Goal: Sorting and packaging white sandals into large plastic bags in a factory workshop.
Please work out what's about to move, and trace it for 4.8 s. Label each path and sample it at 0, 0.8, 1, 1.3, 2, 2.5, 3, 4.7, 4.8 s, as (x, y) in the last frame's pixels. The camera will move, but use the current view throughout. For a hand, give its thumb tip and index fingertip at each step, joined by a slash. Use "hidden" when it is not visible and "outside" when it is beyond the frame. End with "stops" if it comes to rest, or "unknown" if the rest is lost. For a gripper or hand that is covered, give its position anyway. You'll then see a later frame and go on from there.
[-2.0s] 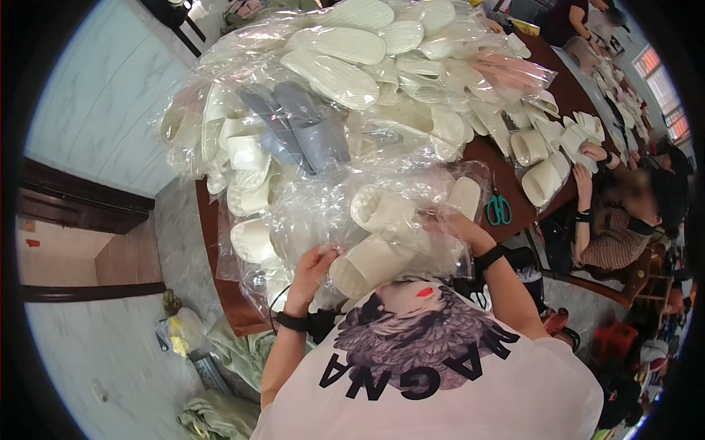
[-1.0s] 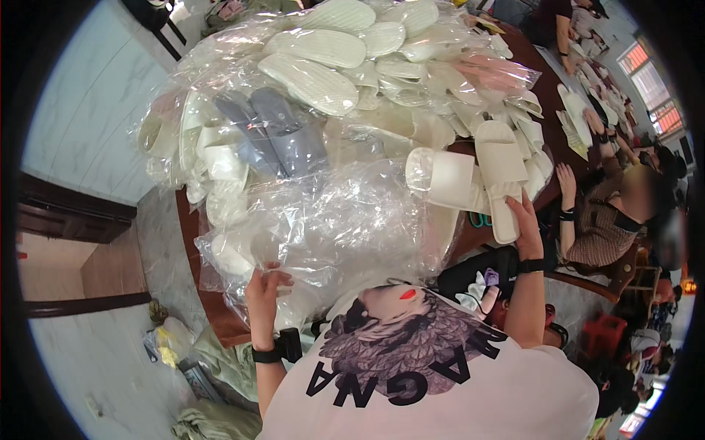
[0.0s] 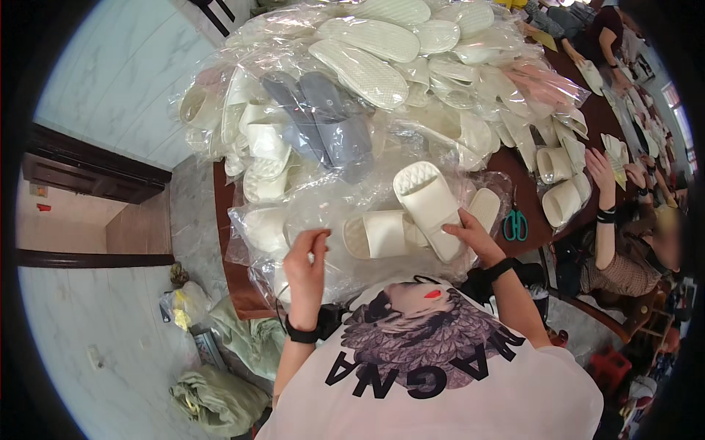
teal-handled scissors: (514, 221) (514, 219) (515, 219) (497, 233) (430, 251) (496, 220) (509, 226) stops
pair of white sandals: (410, 220) (415, 223) (415, 223) (415, 223) (415, 223) (415, 223) (415, 223) (401, 231) (397, 231)
left hand: (324, 239)/(326, 233) (372, 221)/(373, 219) (376, 224)/(376, 222) (382, 232)/(382, 228) (384, 236)/(382, 236) (329, 255)/(326, 255) (126, 252)/(129, 250) (358, 236)/(355, 218) (356, 235)/(353, 218)
right hand: (447, 227)/(443, 209) (513, 234)/(522, 214) (511, 230)/(523, 215) (496, 243)/(487, 227) (428, 262)/(416, 243) (494, 221)/(498, 203) (512, 214)/(517, 208) (458, 238)/(453, 237) (446, 240)/(440, 239)

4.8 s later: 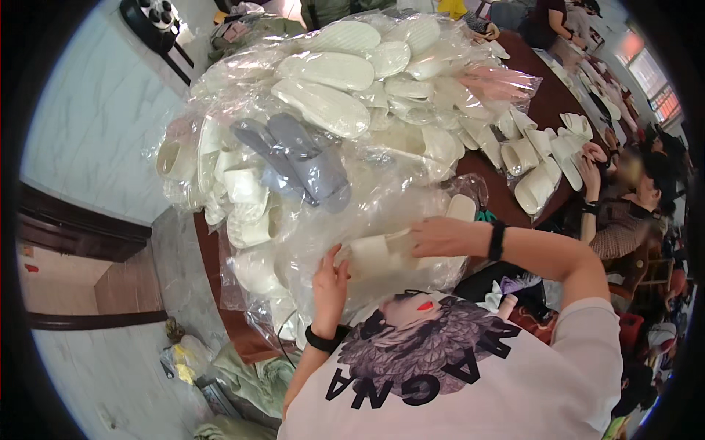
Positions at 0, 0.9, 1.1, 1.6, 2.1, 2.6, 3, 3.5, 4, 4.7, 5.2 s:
pair of white sandals: (382, 252) (532, 165) (545, 119) hidden hidden hidden hidden hidden hidden hidden hidden
pair of pink sandals: (496, 84) (496, 84) (496, 84) (493, 77) (549, 54) (535, 89) (503, 142) stops
clear plastic bag: (508, 85) (508, 85) (508, 85) (507, 72) (551, 40) (551, 54) (552, 43) (398, 233) (354, 247) hidden hidden
pair of white sandals: hidden hidden hidden hidden hidden hidden hidden (413, 145) (413, 145) (422, 141) (470, 91)
clear plastic bag: hidden hidden hidden hidden hidden hidden hidden (413, 145) (413, 145) (442, 139) (494, 79)
left hand: (344, 263)/(338, 247) (331, 271)/(331, 258) (333, 272)/(333, 261) (341, 275)/(340, 264) (343, 273)/(342, 261) (344, 273)/(345, 260) (344, 272)/(342, 253) (311, 255)/(307, 234) (266, 275)/(268, 266) (337, 281)/(323, 252) (342, 279)/(326, 251)
right hand: (430, 250)/(424, 250) (542, 171)/(545, 165) (549, 126)/(553, 127) (532, 67)/(532, 69) (561, 10)/(564, 11) (586, 24)/(587, 25) (553, 1)/(558, 2) (337, 274)/(336, 257) (367, 273)/(354, 245) (460, 146)/(453, 150) (530, 52)/(526, 59)

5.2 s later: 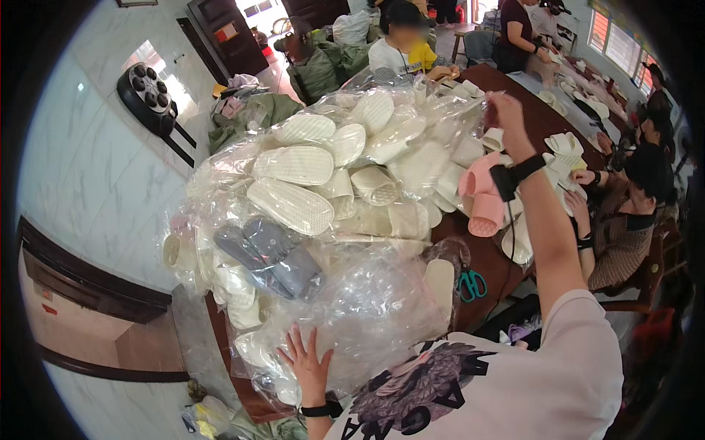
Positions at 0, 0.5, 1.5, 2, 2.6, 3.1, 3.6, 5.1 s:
pair of white sandals: (432, 156) (517, 112) (482, 121) (480, 135) (480, 135) (480, 135) (480, 135) hidden
clear plastic bag: (446, 141) (519, 93) (484, 85) (464, 80) (347, 319) (342, 331) hidden hidden
pair of white sandals: (438, 289) (438, 289) (438, 289) (438, 289) (438, 289) (438, 289) (438, 289) (491, 236)
clear plastic bag: (443, 272) (443, 272) (443, 272) (443, 272) (443, 272) (443, 272) (443, 272) (497, 233)
left hand: (331, 353)/(313, 330) (331, 355)/(313, 331) (331, 360)/(311, 336) (332, 354)/(312, 329) (293, 352)/(288, 338) (301, 355)/(294, 343) (330, 376)/(326, 358) (339, 367)/(333, 347)
right hand: (486, 92)/(484, 102) (522, 35)/(522, 39) (499, 2)/(499, 8) (421, 31)/(420, 29) (292, 346)/(298, 345) (324, 363)/(301, 346) (355, 328)/(355, 307) (540, 209)/(549, 197)

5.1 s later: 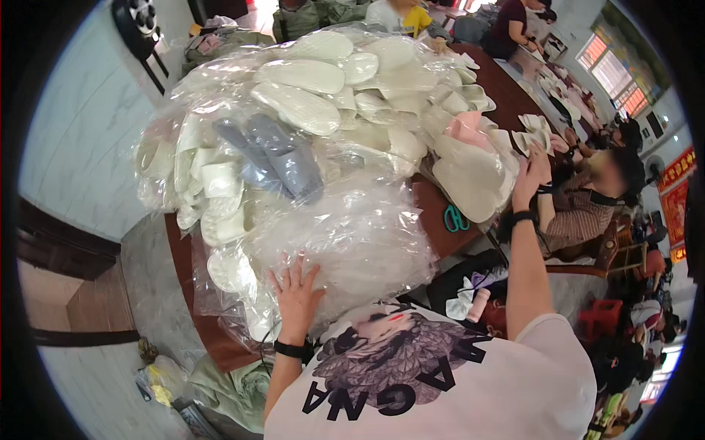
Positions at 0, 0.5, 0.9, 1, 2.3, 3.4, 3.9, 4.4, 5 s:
pair of white sandals: (471, 178) (477, 162) (462, 148) (440, 148) (419, 170) (427, 165) (474, 143) (503, 90) (490, 110)
clear plastic bag: (479, 174) (488, 153) (467, 106) (446, 85) (363, 226) hidden hidden hidden hidden
left hand: (323, 292)/(320, 267) (329, 288)/(323, 262) (335, 286)/(325, 255) (335, 283)/(319, 252) (318, 277)/(301, 248) (327, 279)/(314, 245) (327, 283)/(313, 250) stops
right hand: (519, 159)/(527, 153) (513, 137)/(510, 142) (482, 70)/(480, 75) (462, 73)/(461, 78) (319, 287)/(307, 278) (437, 156)/(440, 156) (499, 124)/(494, 121) (508, 74)/(511, 70) (445, 118)/(447, 115)

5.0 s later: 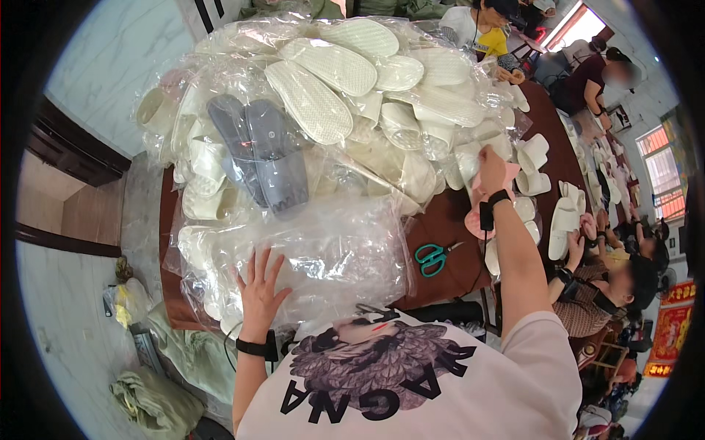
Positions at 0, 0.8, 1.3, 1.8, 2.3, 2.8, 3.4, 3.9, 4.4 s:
pair of white sandals: (474, 163) (403, 265) (403, 265) (403, 265) (433, 247) (474, 228) (515, 158) (521, 166) hidden
clear plastic bag: (471, 159) (307, 221) (291, 267) (299, 261) hidden hidden hidden hidden hidden
pair of white sandals: (507, 251) (507, 251) (507, 251) (507, 251) (507, 251) (507, 251) (507, 251) (525, 244) (536, 184)
clear plastic bag: (507, 254) (507, 254) (507, 254) (507, 254) (507, 254) (507, 254) (507, 254) (523, 246) (546, 176)
left hand: (287, 293)/(282, 257) (281, 289)/(276, 259) (204, 274)/(210, 260) (270, 275)/(272, 243) (279, 291)/(278, 259) unknown
right hand: (479, 157)/(482, 154) (347, 280)/(347, 272) (291, 330)/(287, 324) (327, 296)/(310, 283) (428, 242)/(441, 232) (486, 226)/(488, 211) (519, 166)/(520, 165) (492, 239)/(495, 231) (580, 151)/(581, 151)

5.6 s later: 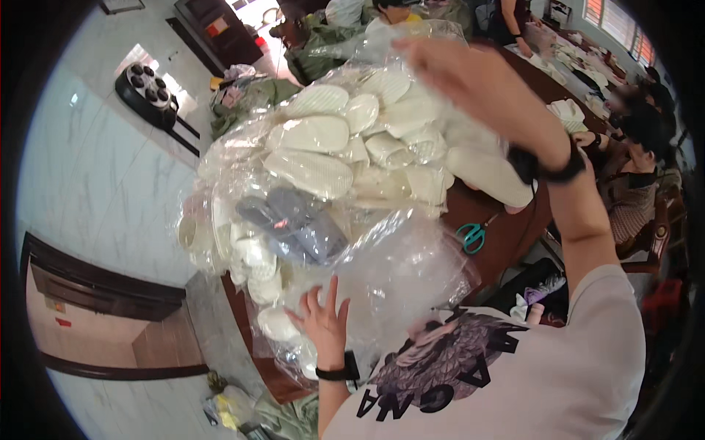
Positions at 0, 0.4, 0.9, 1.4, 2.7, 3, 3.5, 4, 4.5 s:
clear plastic bag: (424, 77) (410, 261) (398, 268) hidden hidden hidden hidden hidden hidden
stack of clear plastic bags: (397, 275) (397, 275) (397, 275) (397, 275) (358, 288) (368, 305) (358, 314) (378, 309) (393, 292)
left hand: (345, 302)/(332, 276) (321, 291)/(313, 271) (329, 315)/(320, 295) (354, 328)/(342, 304) (353, 328)/(336, 318) (358, 348)/(337, 336) (334, 342)/(303, 331) (332, 336)/(314, 324) (339, 305)/(335, 304)
right hand: (425, 70)/(415, 60) (355, 320)/(342, 313) (382, 287)/(371, 262) (419, 284)/(411, 247) (357, 282)/(314, 256) (364, 298)/(330, 288) (346, 291)/(326, 294) (414, 312)/(390, 308) (415, 314)/(401, 306)

